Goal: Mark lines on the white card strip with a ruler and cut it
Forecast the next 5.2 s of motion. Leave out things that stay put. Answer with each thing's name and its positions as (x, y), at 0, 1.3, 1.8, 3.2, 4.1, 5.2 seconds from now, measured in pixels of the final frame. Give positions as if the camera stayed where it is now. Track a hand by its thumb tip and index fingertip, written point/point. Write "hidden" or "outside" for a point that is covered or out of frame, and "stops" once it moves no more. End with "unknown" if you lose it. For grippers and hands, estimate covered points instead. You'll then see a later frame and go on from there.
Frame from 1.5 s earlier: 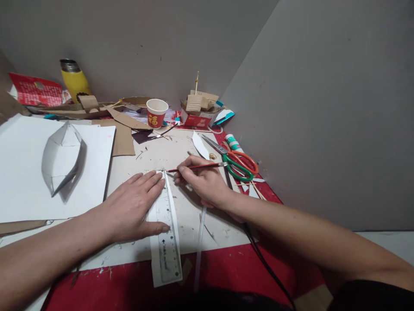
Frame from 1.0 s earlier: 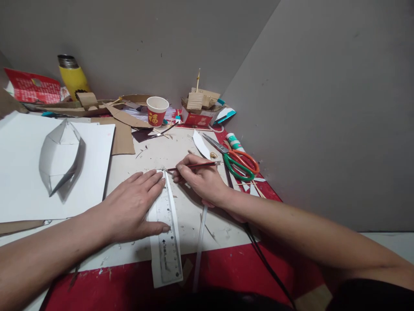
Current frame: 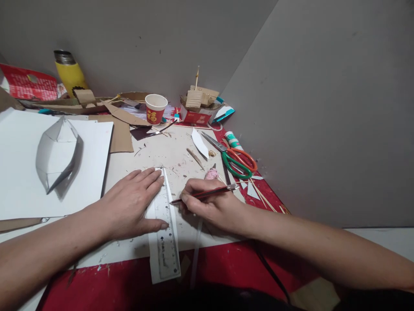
white card strip: (161, 226) (161, 226) (161, 226) (161, 226) (162, 224) (153, 236)
clear plastic ruler: hidden (166, 222) (166, 222) (165, 222) (163, 223) (148, 252)
red pencil: (203, 194) (218, 234) (218, 243) (234, 227) (217, 217) (175, 185)
right hand: (185, 197)/(187, 207) (193, 243)/(204, 256) (192, 253)/(188, 270) (205, 235)/(199, 238) (206, 211)/(201, 197) (189, 182)/(172, 167)

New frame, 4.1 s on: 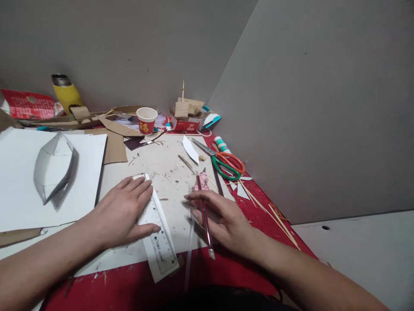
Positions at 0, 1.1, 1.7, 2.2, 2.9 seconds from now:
white card strip: (154, 227) (145, 237) (146, 237) (152, 242) (142, 241)
clear plastic ruler: (158, 228) (144, 258) (125, 256) stops
red pencil: (205, 218) (167, 190) (161, 188) (161, 188) hidden
green and orange scissors: (220, 160) (220, 160) (220, 160) (217, 158) (186, 235)
left hand: (158, 227)/(155, 190) (162, 245)/(147, 239) (134, 188)/(130, 181) (134, 188)/(126, 191) (117, 163)/(109, 159)
right hand: (194, 212)/(188, 200) (178, 186)/(163, 174) (234, 191)/(231, 178) (223, 163)/(223, 159) (169, 267)/(179, 234)

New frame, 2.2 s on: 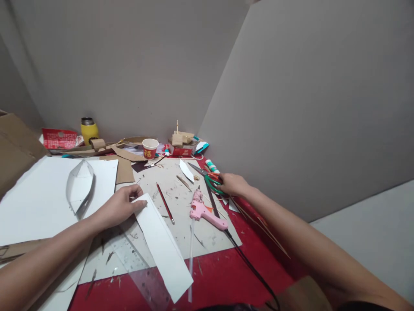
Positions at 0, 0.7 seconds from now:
white card strip: (162, 244) (161, 227)
green and orange scissors: (211, 178) (189, 227)
left hand: (147, 200)/(141, 203) (144, 177)/(137, 175)
right hand: (216, 183)/(216, 179) (179, 250)/(184, 231)

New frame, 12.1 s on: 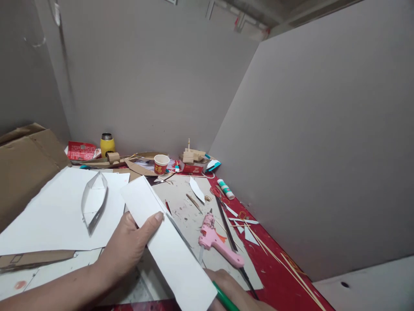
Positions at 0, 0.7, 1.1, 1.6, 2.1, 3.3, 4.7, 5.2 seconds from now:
white card strip: (168, 244) (173, 250) (172, 250) (173, 256) (174, 256) (175, 261) (177, 264) (177, 266)
green and orange scissors: hidden (205, 274) (205, 275) (203, 275) (203, 276) (210, 284) (203, 278) (202, 278)
left hand: (166, 213)/(169, 205) (170, 219)/(176, 216) (167, 212)/(170, 207) (165, 214)/(172, 213) (165, 214)/(173, 213) (168, 215)/(173, 217) (169, 221)/(176, 221) (167, 217)/(173, 216)

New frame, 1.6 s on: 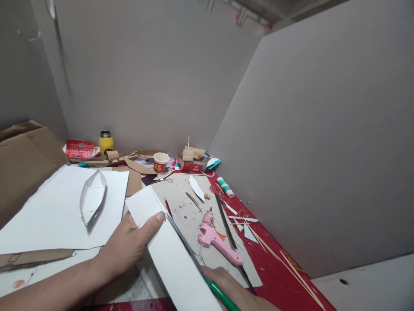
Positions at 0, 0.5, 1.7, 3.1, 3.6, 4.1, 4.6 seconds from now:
white card strip: (173, 255) (173, 255) (175, 259) (177, 263) (177, 265) (177, 265) (178, 269)
green and orange scissors: (203, 273) (203, 274) (210, 282) (203, 276) stops
left hand: (164, 213)/(171, 211) (165, 212)/(172, 211) (167, 213)/(173, 216) (168, 219)/(176, 219) (167, 215)/(173, 215) (166, 214)/(169, 214) (169, 223)/(173, 224)
right hand: (197, 300)/(196, 300) (194, 308)/(201, 304) outside/(191, 301) (189, 305)/(195, 307) (193, 307)/(194, 304) (188, 305)/(195, 306) outside/(188, 305)

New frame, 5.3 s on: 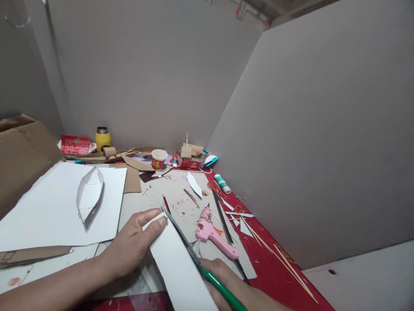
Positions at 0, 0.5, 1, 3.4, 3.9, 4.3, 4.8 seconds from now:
white card strip: (180, 268) (178, 264) (183, 259) hidden hidden hidden (164, 233)
green and orange scissors: (202, 269) (211, 249) (211, 251) hidden hidden hidden (221, 247)
left hand: (171, 221)/(179, 225) (167, 215)/(170, 226) (156, 199)/(158, 212) (155, 200)/(148, 219) (161, 206)/(152, 214) (168, 212)/(170, 216) (155, 197)/(159, 209)
right hand: (191, 290)/(192, 297) (207, 261)/(198, 272) (197, 277)/(188, 271) unknown

